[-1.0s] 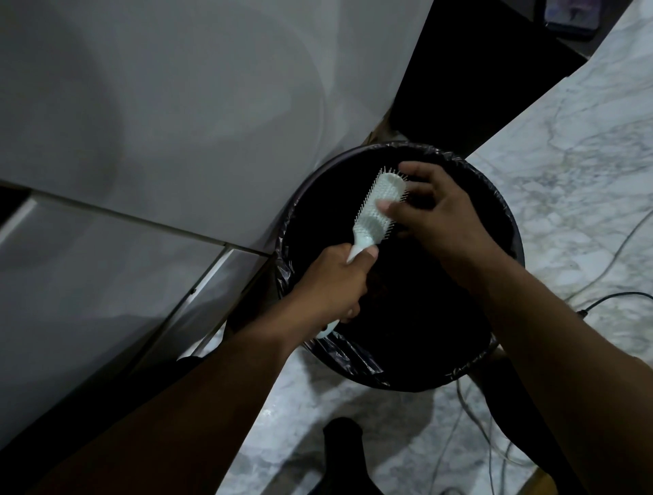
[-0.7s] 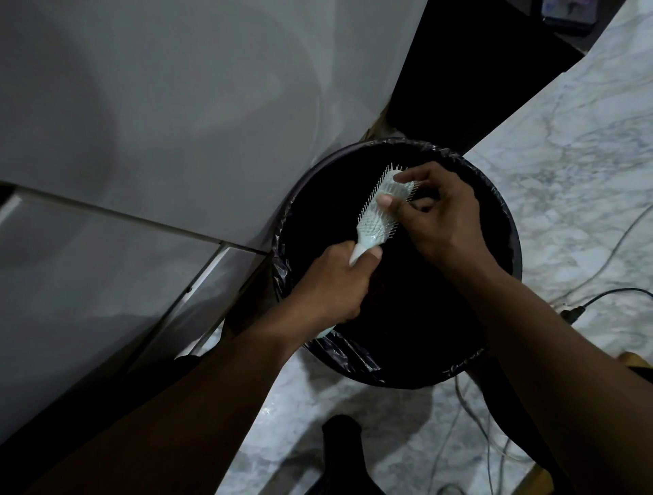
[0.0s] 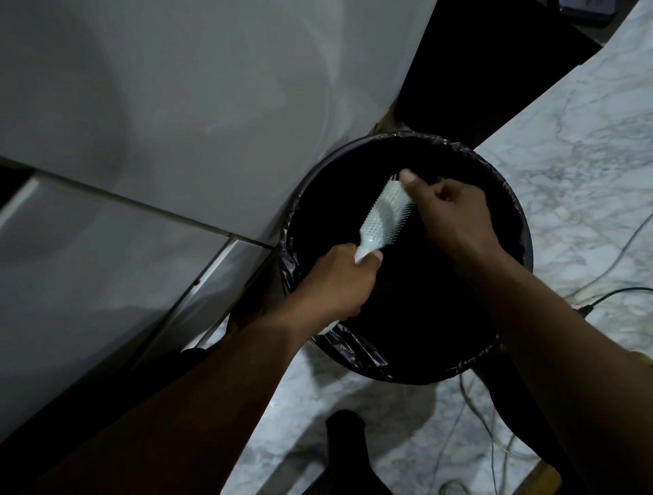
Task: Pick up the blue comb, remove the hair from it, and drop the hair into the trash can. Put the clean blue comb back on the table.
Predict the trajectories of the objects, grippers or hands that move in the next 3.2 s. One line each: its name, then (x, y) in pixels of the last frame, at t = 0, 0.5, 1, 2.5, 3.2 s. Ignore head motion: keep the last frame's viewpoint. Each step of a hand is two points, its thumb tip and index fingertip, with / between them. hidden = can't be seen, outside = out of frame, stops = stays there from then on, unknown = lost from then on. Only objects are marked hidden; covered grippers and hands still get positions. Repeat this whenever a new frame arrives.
light blue comb (hairbrush): (369, 241) (367, 233) (352, 236) hidden hidden
left hand: (377, 247)/(370, 268) (378, 241)/(370, 258) (360, 241)/(347, 248) unknown
right hand: (412, 165)/(421, 213) (382, 200)/(395, 233) (391, 211)/(403, 234) unknown

